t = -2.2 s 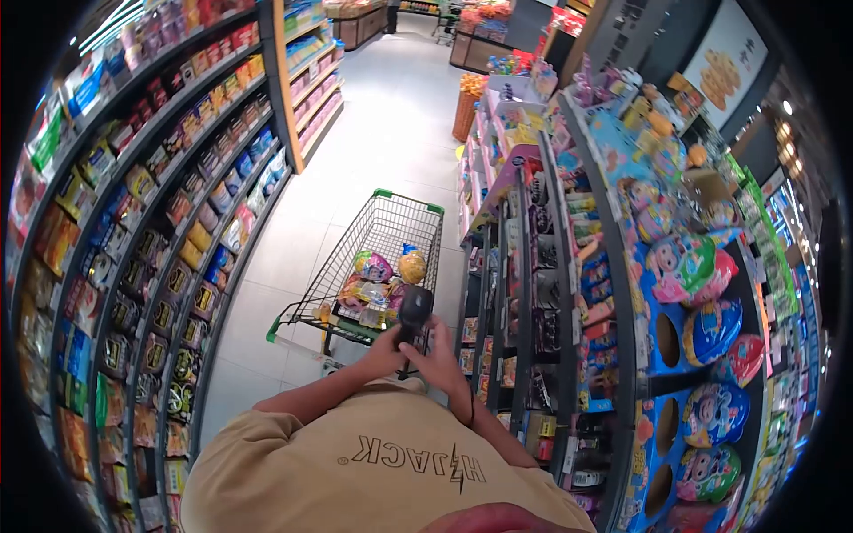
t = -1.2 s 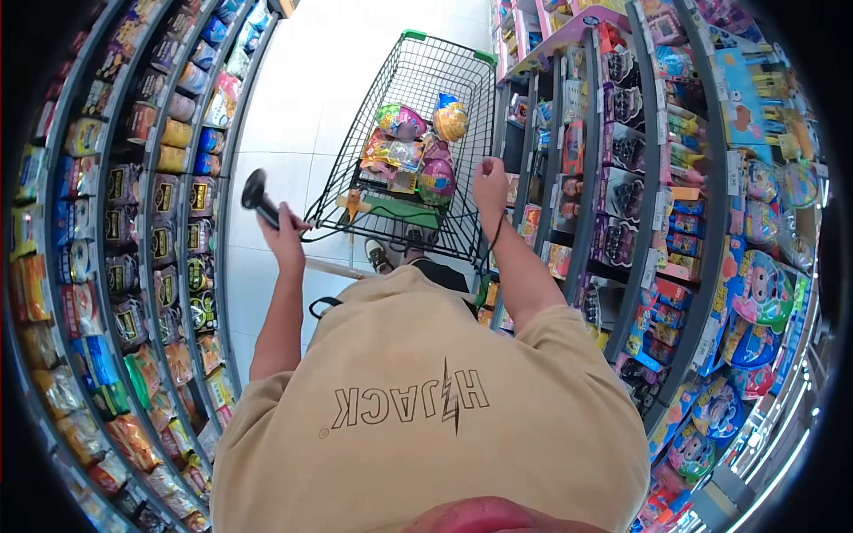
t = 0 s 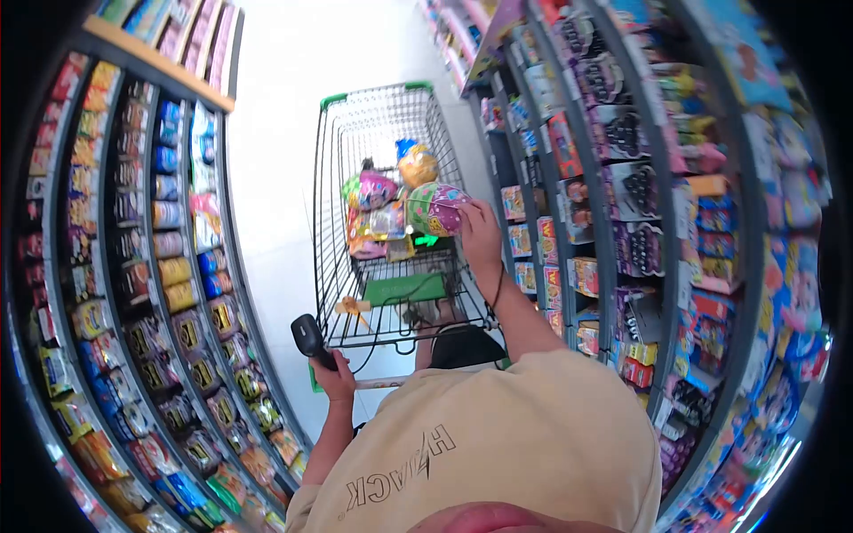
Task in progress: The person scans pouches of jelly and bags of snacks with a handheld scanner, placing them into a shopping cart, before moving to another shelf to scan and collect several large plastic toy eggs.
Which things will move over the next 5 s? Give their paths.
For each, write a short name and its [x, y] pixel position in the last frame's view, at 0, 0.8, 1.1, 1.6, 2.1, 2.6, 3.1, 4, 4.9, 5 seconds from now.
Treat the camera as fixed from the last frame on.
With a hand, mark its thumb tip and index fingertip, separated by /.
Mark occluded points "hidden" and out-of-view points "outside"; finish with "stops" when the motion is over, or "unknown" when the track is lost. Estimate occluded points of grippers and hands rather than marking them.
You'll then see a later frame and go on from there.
black handheld barcode scanner: [312, 342] [607, 430] [652, 438] [706, 443] [533, 398] [331, 363] [302, 338] [325, 356] [330, 346] [329, 344]
purple and green toy egg: [437, 209] [659, 529] [658, 523] [723, 457] [801, 375] [792, 362] stops
blue and yellow toy egg: [416, 163] [416, 163] [416, 163] [416, 163] [416, 163] [416, 163] [416, 163] [408, 151] [423, 195] [424, 201]
left hand: [335, 351]/[327, 350] [582, 464]/[614, 407] [656, 494]/[670, 438] [681, 485]/[696, 423] [551, 408]/[539, 394] [359, 365]/[349, 360] [322, 343]/[305, 336] [343, 355]/[327, 348] [352, 341]/[336, 336] [352, 340]/[336, 335]
right hand: [462, 214]/[463, 206] [700, 521]/[704, 530] [702, 509]/[712, 510] [715, 503]/[760, 448] unknown

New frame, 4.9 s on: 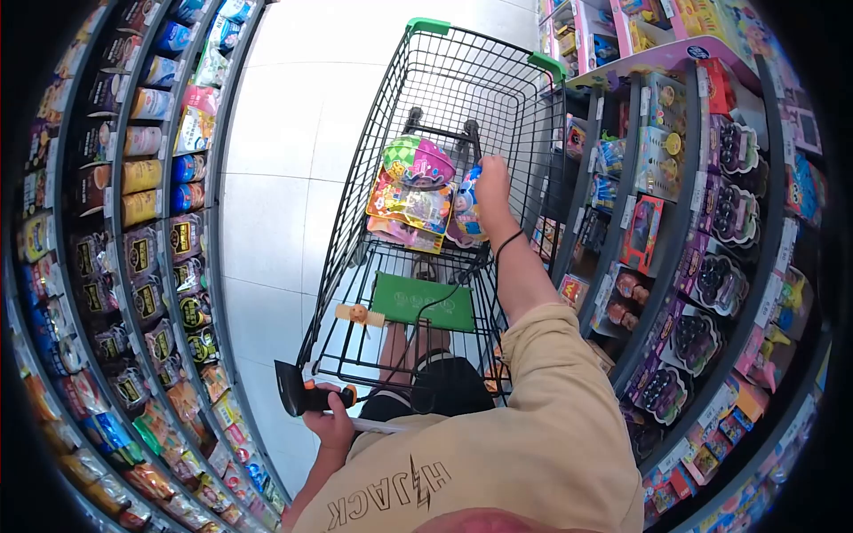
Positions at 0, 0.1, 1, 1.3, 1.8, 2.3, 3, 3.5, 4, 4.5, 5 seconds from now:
black handheld barcode scanner: [304, 392] [304, 391] [303, 391] [304, 392] [302, 395] [305, 393] [303, 394] outside hidden hidden hidden
blue and yellow toy egg: [471, 207] [468, 214] [465, 233] [459, 242] [457, 246] [455, 235] [533, 358] outside outside outside outside
purple and green toy egg: [418, 163] [418, 163] [418, 165] [430, 171] [420, 173] [413, 167] [528, 309] outside outside [561, 530] outside
left hand: [333, 394]/[315, 380] [334, 394]/[315, 379] [334, 395]/[315, 380] [335, 394]/[319, 381] [334, 395]/[317, 382] [335, 395]/[316, 381] [332, 408]/[323, 393] outside outside outside/[578, 532] outside
right hand: [487, 167]/[483, 162] [485, 171]/[483, 165] [464, 184]/[460, 173] [466, 197]/[468, 185] [451, 200]/[456, 198] [441, 194]/[446, 193] [570, 369]/[581, 360] outside outside outside outside

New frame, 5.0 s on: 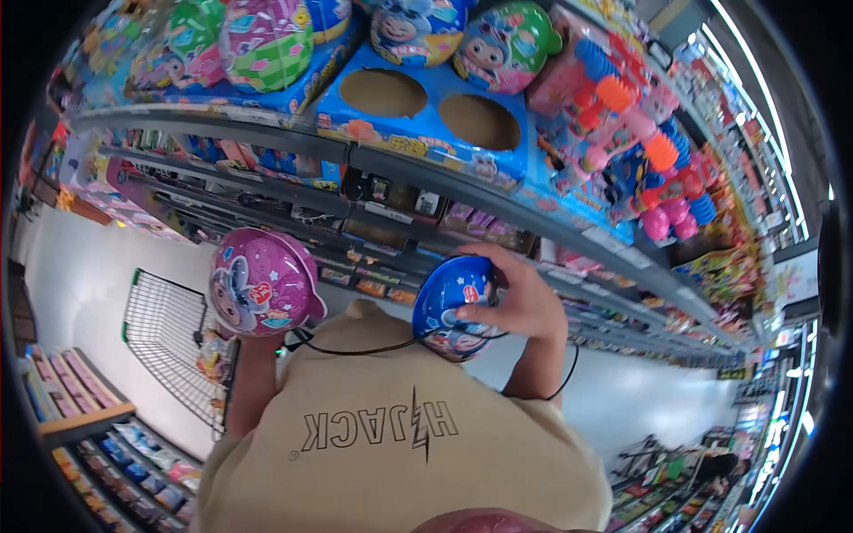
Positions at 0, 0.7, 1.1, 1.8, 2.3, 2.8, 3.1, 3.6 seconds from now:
black handheld barcode scanner: hidden hidden hidden [281, 250] [285, 268] [293, 270] [311, 264] [346, 269]
blue and yellow toy egg: [457, 308] [411, 51] [385, 50] stops
purple and green toy egg: [264, 282] [248, 293] [246, 294] [368, 228] [529, 83] [512, 86] stops
left hand: [230, 280]/[262, 244] [187, 297]/[211, 265] [183, 308]/[209, 275] [330, 320]/[326, 258] [310, 296]/[298, 261] [319, 289]/[307, 258] [334, 281]/[322, 253] [382, 320]/[364, 284]
right hand: [461, 314]/[469, 249] [363, 26]/outside [352, 31]/outside [394, 281]/[428, 188] [496, 101]/[594, 81] [499, 111]/[567, 97] [493, 162]/[573, 131] [338, 305]/[340, 280]

